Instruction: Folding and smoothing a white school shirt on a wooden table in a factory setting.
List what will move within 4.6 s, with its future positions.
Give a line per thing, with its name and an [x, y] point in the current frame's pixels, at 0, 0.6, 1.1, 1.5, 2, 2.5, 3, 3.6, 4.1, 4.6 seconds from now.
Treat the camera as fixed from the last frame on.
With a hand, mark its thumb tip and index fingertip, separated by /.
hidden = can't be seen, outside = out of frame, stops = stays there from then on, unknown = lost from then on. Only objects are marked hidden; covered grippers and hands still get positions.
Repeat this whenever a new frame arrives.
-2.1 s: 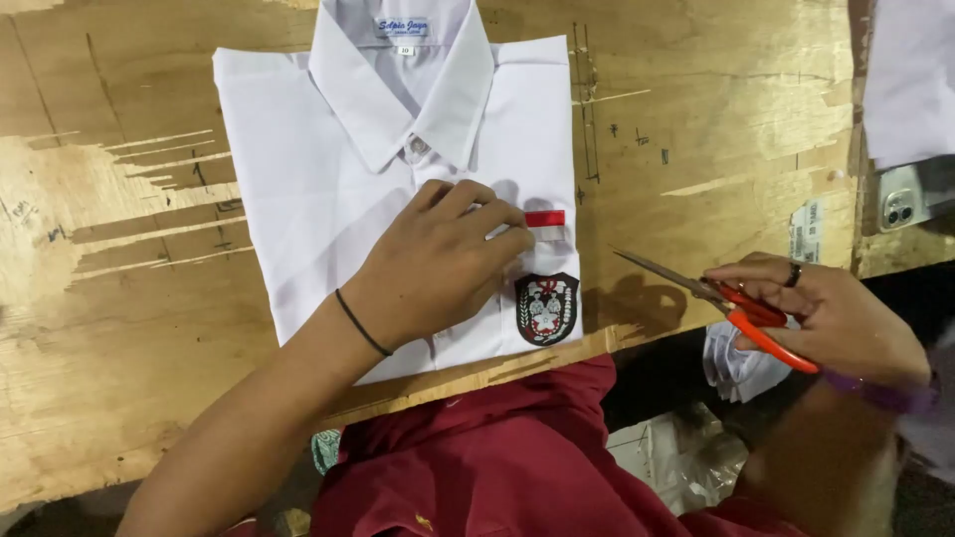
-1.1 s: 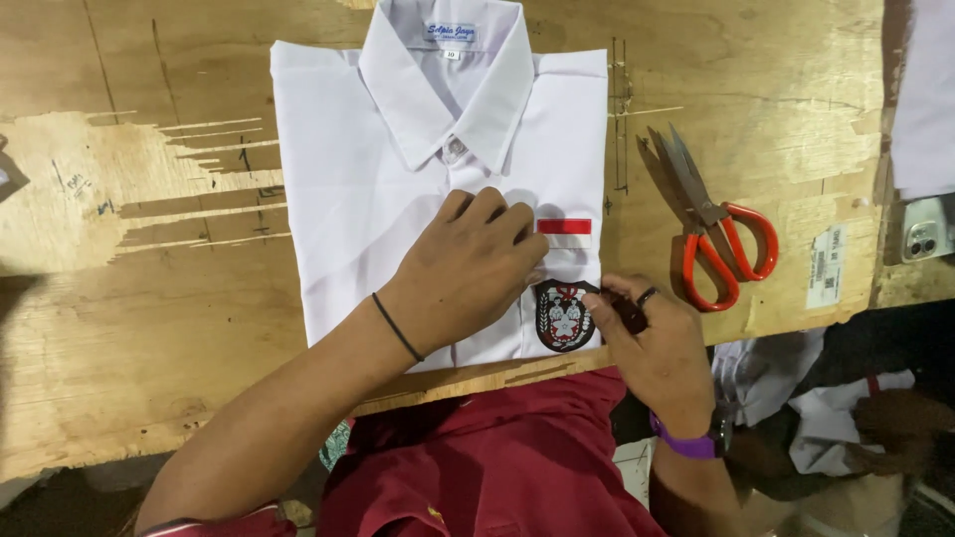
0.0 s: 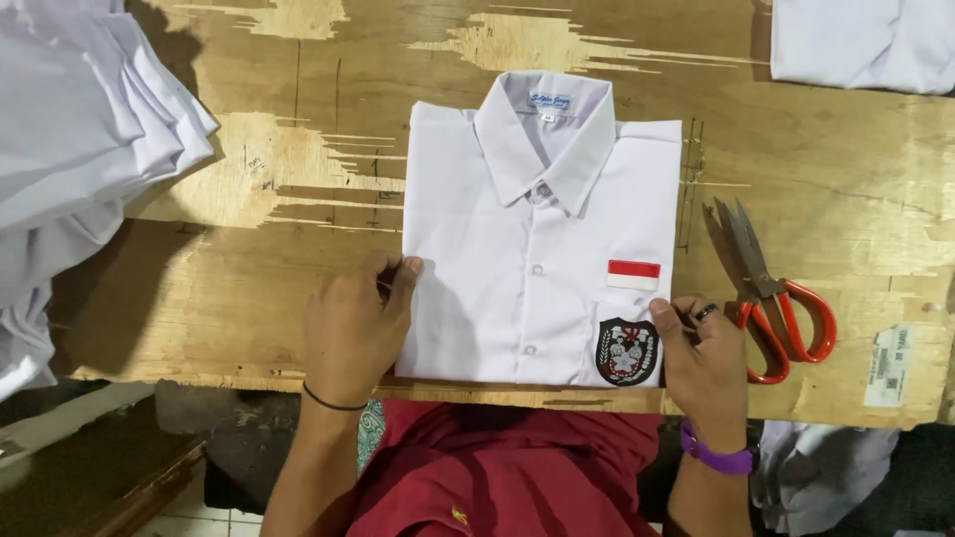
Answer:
left hand: [414, 264]/[402, 284] [420, 171]/[413, 181] [427, 101]/[420, 60] [422, 101]/[428, 81] [427, 112]/[429, 105] [432, 116]/[415, 99] [482, 115]/[476, 57] [501, 103]/[492, 69] [498, 74]/[510, 71] [504, 85]/[509, 87]
right hand: [656, 301]/[655, 322] [662, 263]/[662, 290] [670, 116]/[678, 97] [666, 131]/[671, 106] [669, 127]/[674, 104] [670, 115]/[676, 103] [655, 111]/[668, 90] [599, 108]/[614, 54] [609, 89]/[609, 73] [611, 86]/[608, 66]

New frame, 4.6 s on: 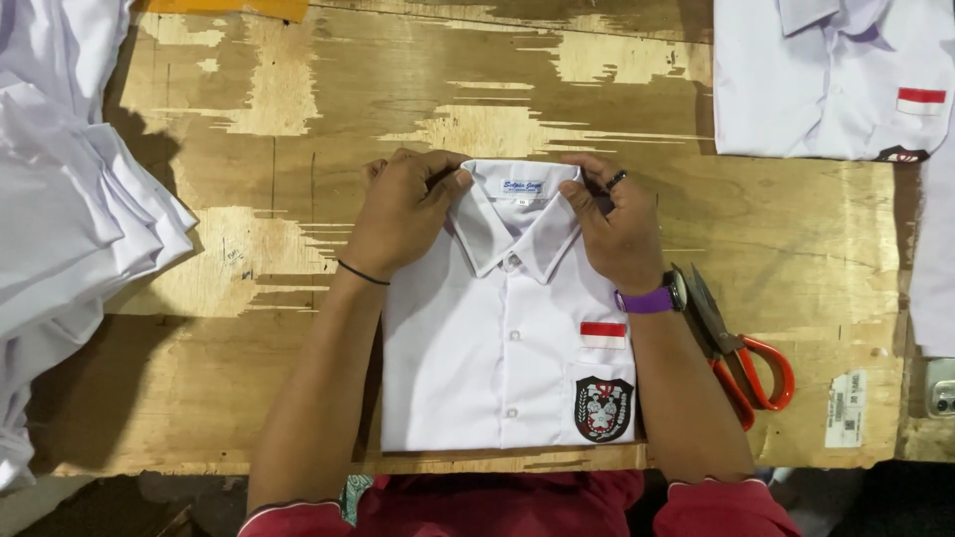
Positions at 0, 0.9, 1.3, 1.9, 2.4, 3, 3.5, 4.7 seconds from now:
folded white school shirt: [512, 318] [512, 320] [511, 320] [509, 320] [510, 320] [513, 326] [513, 326] [492, 295]
left hand: [469, 176]/[474, 173] [462, 175]/[468, 183] [460, 190]/[463, 187] [397, 208]/[392, 198] [396, 211]/[383, 198] [407, 227]/[395, 209] [404, 226]/[399, 200] [364, 210]/[357, 162]
right hand: [566, 181]/[563, 160] [577, 182]/[575, 167] [575, 182]/[580, 157] [600, 192]/[596, 186] [603, 207]/[600, 197] [600, 214]/[601, 198] [591, 210]/[593, 194] [586, 199]/[614, 205]

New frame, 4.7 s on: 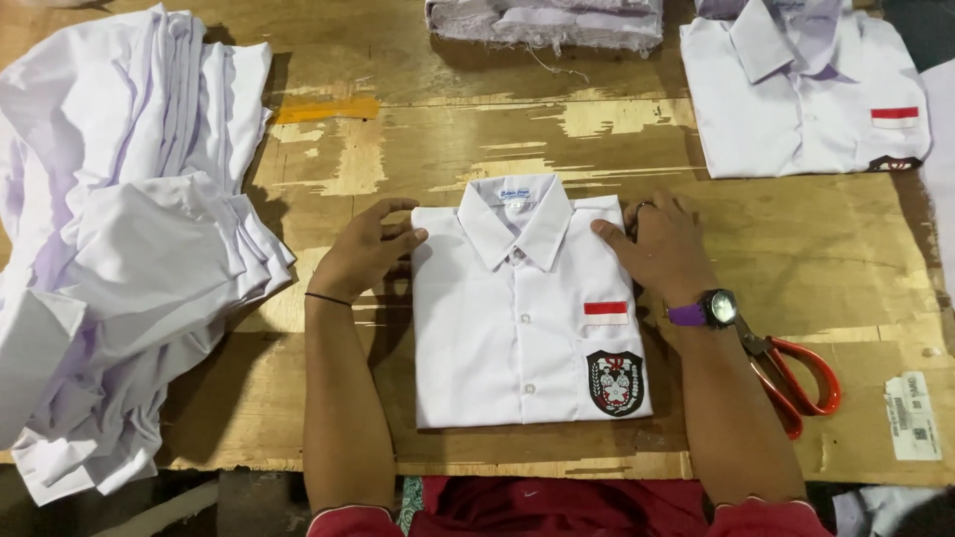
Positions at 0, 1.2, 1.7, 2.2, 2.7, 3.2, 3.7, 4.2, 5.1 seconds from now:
folded white school shirt: [525, 309] [521, 270] [521, 266] [523, 264] [520, 264] [522, 263] [571, 141] [520, 269] [520, 276]
left hand: [418, 237]/[414, 207] [428, 242]/[437, 196] [424, 251]/[434, 217] [447, 252]/[448, 196] [423, 243]/[389, 176] [428, 227]/[425, 224] [376, 203]/[367, 163] [411, 356]/[417, 326] [515, 340]/[505, 306]
right hand: [598, 223]/[627, 229] [607, 210]/[614, 220] [605, 221]/[617, 197] [601, 219]/[607, 190] [596, 231]/[609, 199] [609, 223]/[617, 208] [686, 162]/[683, 168] [654, 313]/[648, 299] [540, 360]/[532, 322]

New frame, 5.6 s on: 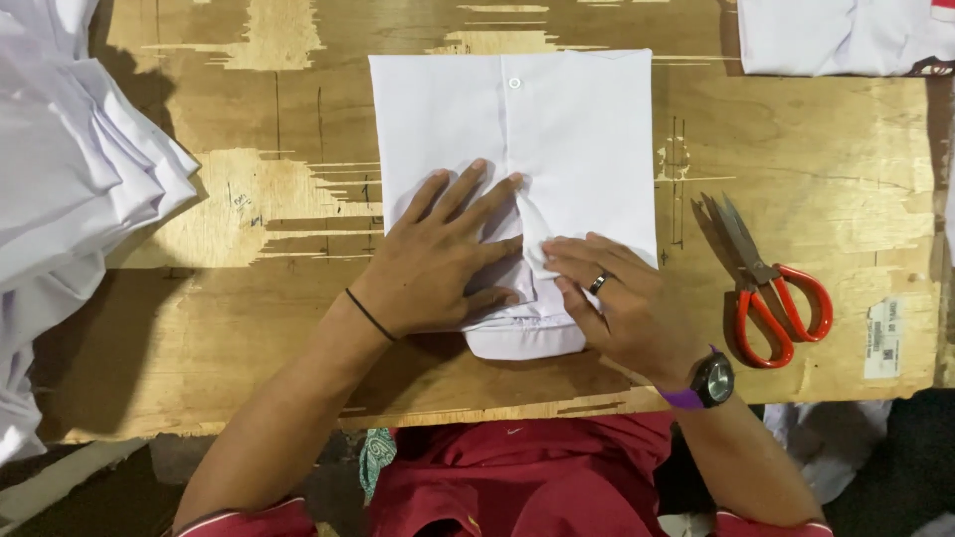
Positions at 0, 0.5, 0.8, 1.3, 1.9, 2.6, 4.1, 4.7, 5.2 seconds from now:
left hand: [515, 300]/[525, 245] [502, 283]/[521, 214] [478, 345]/[498, 243] [415, 329]/[445, 312] [506, 353]/[518, 360] [500, 378]/[508, 363] [551, 340]/[571, 322] [557, 341]/[568, 326] [561, 343]/[578, 330]
right hand: [550, 281]/[543, 267] [534, 338]/[525, 293] [545, 358]/[533, 300] [544, 361]/[524, 323] [561, 363]/[535, 346] [599, 340]/[591, 330] [618, 310]/[600, 311] [608, 324]/[593, 313] [609, 323]/[595, 303]

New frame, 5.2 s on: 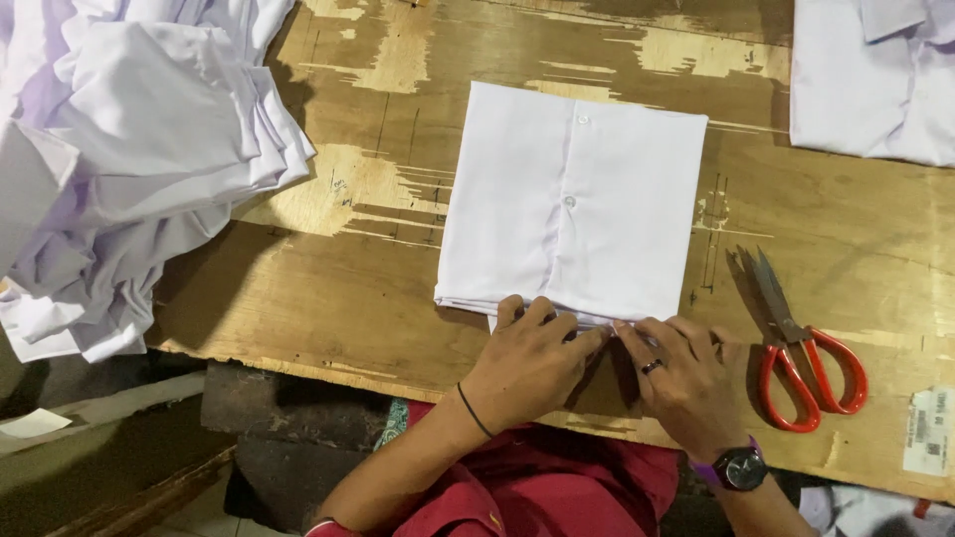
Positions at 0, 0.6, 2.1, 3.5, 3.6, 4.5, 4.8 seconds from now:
left hand: [582, 348]/[600, 339] [591, 305]/[587, 322] [583, 345]/[587, 338] [481, 320]/[489, 298] [507, 300]/[519, 279] [572, 301]/[576, 230] [567, 320]/[578, 245]
right hand: [632, 346]/[621, 325] [655, 366]/[661, 382] [669, 346]/[659, 340] [661, 341]/[653, 325] [623, 325]/[617, 301] [594, 286]/[593, 279] [572, 315]/[576, 304]

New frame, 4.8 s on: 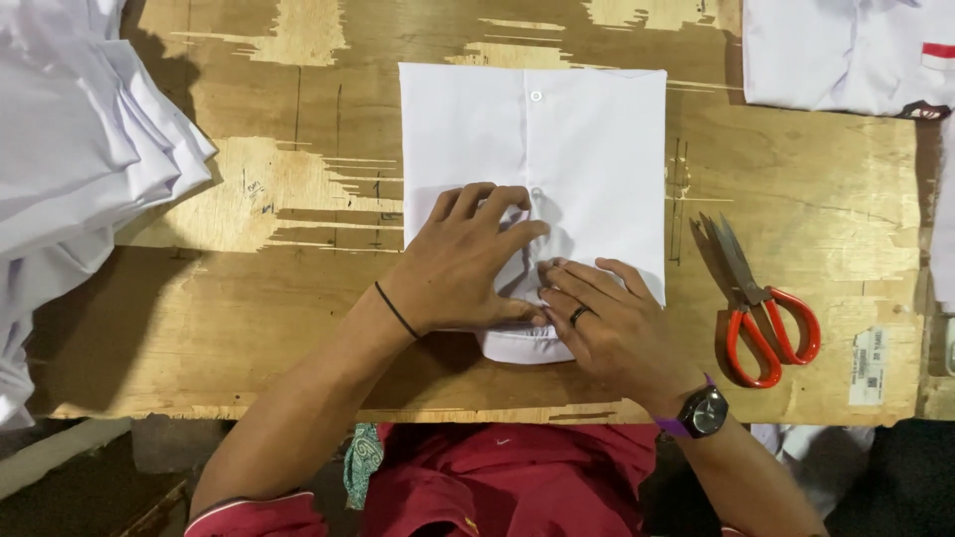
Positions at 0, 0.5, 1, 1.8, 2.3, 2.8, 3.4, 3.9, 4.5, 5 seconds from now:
left hand: [539, 317]/[542, 233] [529, 284]/[533, 241] [545, 351]/[533, 310] [440, 88]/[431, 43] [411, 78]/[413, 70] [432, 97]/[425, 55] [450, 138]/[411, 36] [492, 176]/[486, 86] [531, 220]/[536, 171] [523, 209]/[530, 197]
right hand: [545, 312]/[547, 298] [510, 218]/[509, 169] [501, 246]/[504, 170] [595, 103]/[591, 64] [636, 83]/[636, 75] [638, 81]/[654, 52] [634, 80]/[650, 50] [635, 82]/[649, 58] [634, 82]/[646, 62] [636, 89]/[643, 71]

